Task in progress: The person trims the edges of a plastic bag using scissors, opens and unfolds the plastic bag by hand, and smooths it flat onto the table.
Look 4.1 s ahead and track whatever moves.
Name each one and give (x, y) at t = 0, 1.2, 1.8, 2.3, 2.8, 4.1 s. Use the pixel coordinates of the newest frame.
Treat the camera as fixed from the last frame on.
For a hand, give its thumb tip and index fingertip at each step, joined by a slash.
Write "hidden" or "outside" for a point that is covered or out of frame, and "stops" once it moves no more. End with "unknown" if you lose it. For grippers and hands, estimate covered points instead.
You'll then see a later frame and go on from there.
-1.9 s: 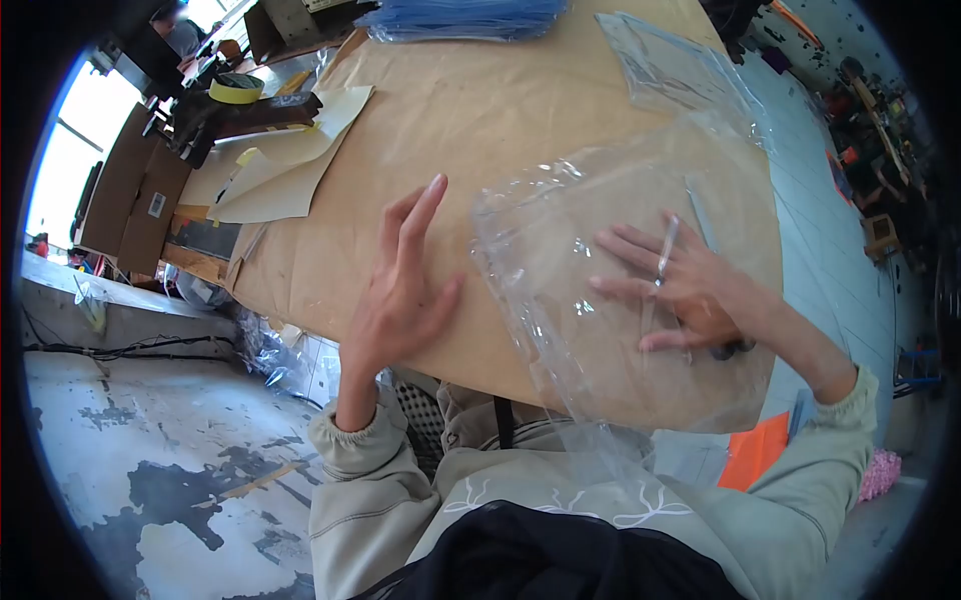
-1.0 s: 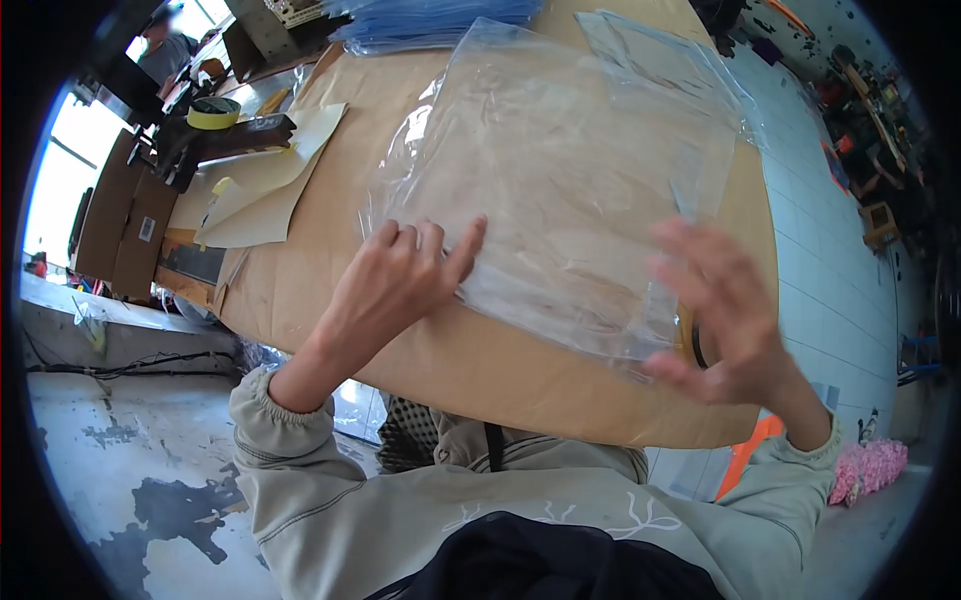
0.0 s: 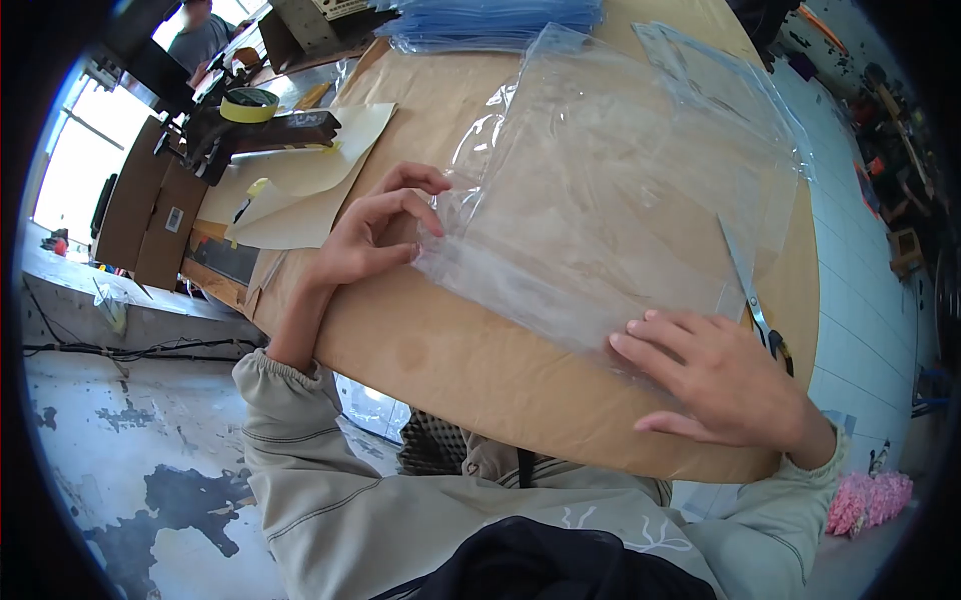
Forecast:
large clear plastic bag: (601, 210) (624, 213) (603, 198) (588, 240) (586, 234) (549, 244)
left hand: (409, 249)/(433, 236) (498, 274)/(514, 208) (500, 287)/(547, 232) (492, 109)/(486, 86) (496, 80)/(510, 79) (455, 66)/(460, 78)
right hand: (646, 415)/(627, 343) (513, 179)/(495, 154) (548, 67)/(541, 46) (534, 73)/(539, 77) (536, 63)/(538, 67) (590, 127)/(590, 100)

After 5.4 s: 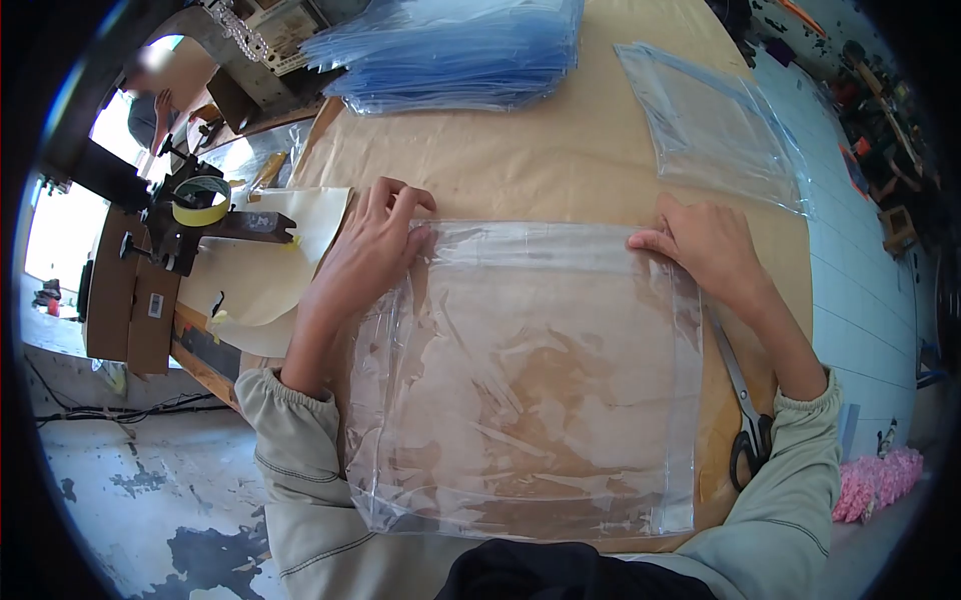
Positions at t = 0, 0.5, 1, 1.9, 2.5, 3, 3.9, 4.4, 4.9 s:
large clear plastic bag: (533, 382) (532, 374) (528, 367) (533, 377) (547, 385) (552, 383) (529, 352) (535, 355) (507, 324)
left hand: (420, 225)/(417, 209) (390, 236)/(379, 240) (373, 231)/(370, 219) (389, 278)/(385, 262) (436, 296)/(431, 280) (434, 260)/(425, 252) (390, 223)/(362, 180) (474, 276)/(477, 210) (476, 425)/(492, 348)
right hand: (644, 240)/(676, 231) (641, 236)/(605, 215) (650, 229)/(608, 206) (656, 223)/(612, 200) (428, 234)/(421, 243) (440, 225)/(440, 224) (470, 292)/(456, 215) (584, 270)/(579, 200) (558, 486)/(539, 408)

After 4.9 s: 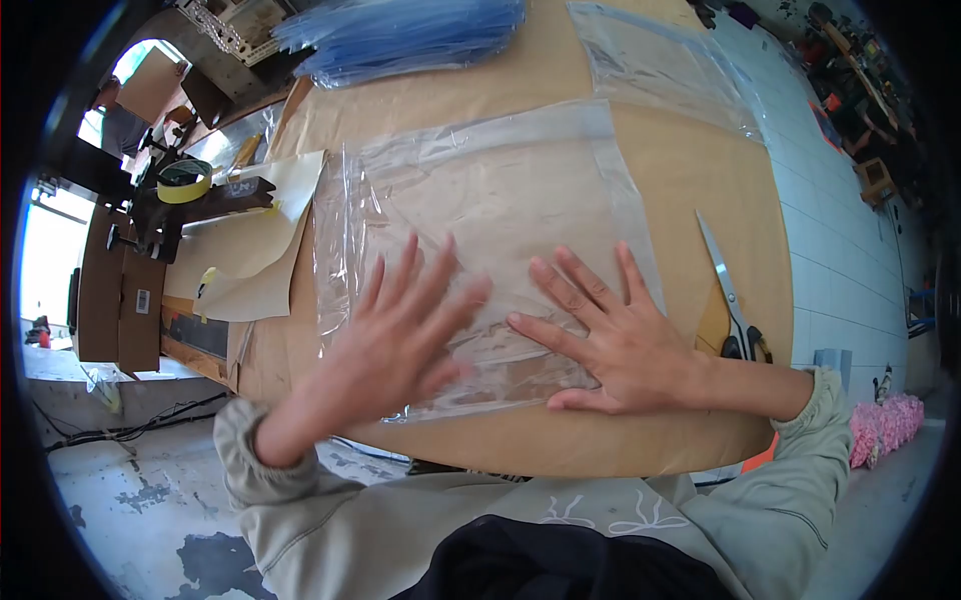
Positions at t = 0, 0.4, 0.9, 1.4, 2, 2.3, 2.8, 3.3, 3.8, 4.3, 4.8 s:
large clear plastic bag: (480, 255) (484, 259) (479, 213) (462, 230) stops
left hand: (459, 346)/(466, 263) (454, 378)/(454, 282) (422, 284)/(411, 199) (345, 282)/(291, 230) (354, 376)/(282, 311) (343, 387)/(286, 336) (327, 379)/(279, 347) (258, 334)/(252, 327) (274, 352)/(275, 345) (268, 339)/(265, 297) (256, 316)/(252, 275)
right hand: (550, 402)/(518, 320) (554, 397)/(526, 326) (361, 183)/(342, 139) (345, 186)/(334, 132) (350, 186)/(336, 133) unknown

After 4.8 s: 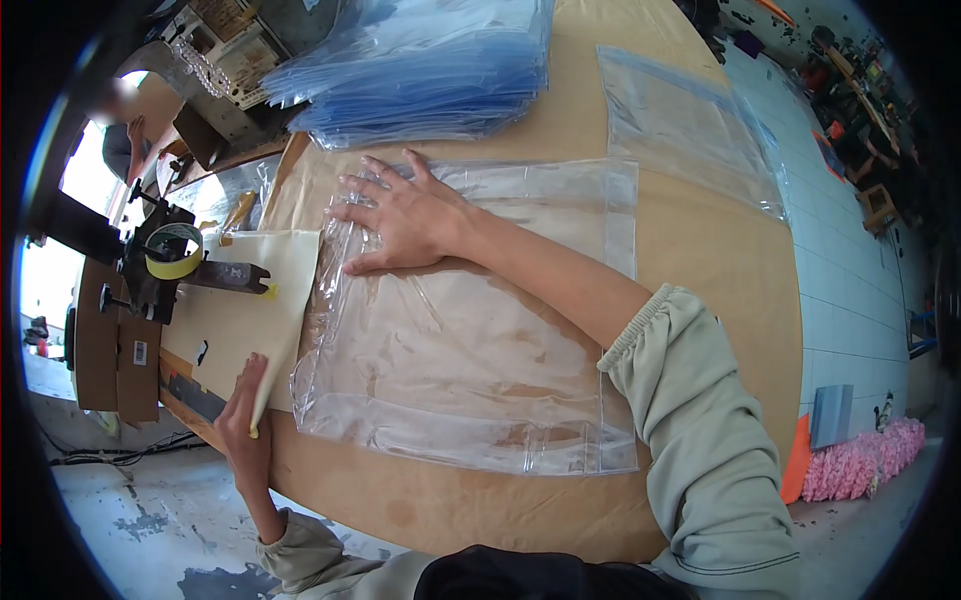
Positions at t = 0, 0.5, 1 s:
left hand: (258, 401)/(252, 362) (252, 397)/(253, 384) (256, 403)/(248, 376)

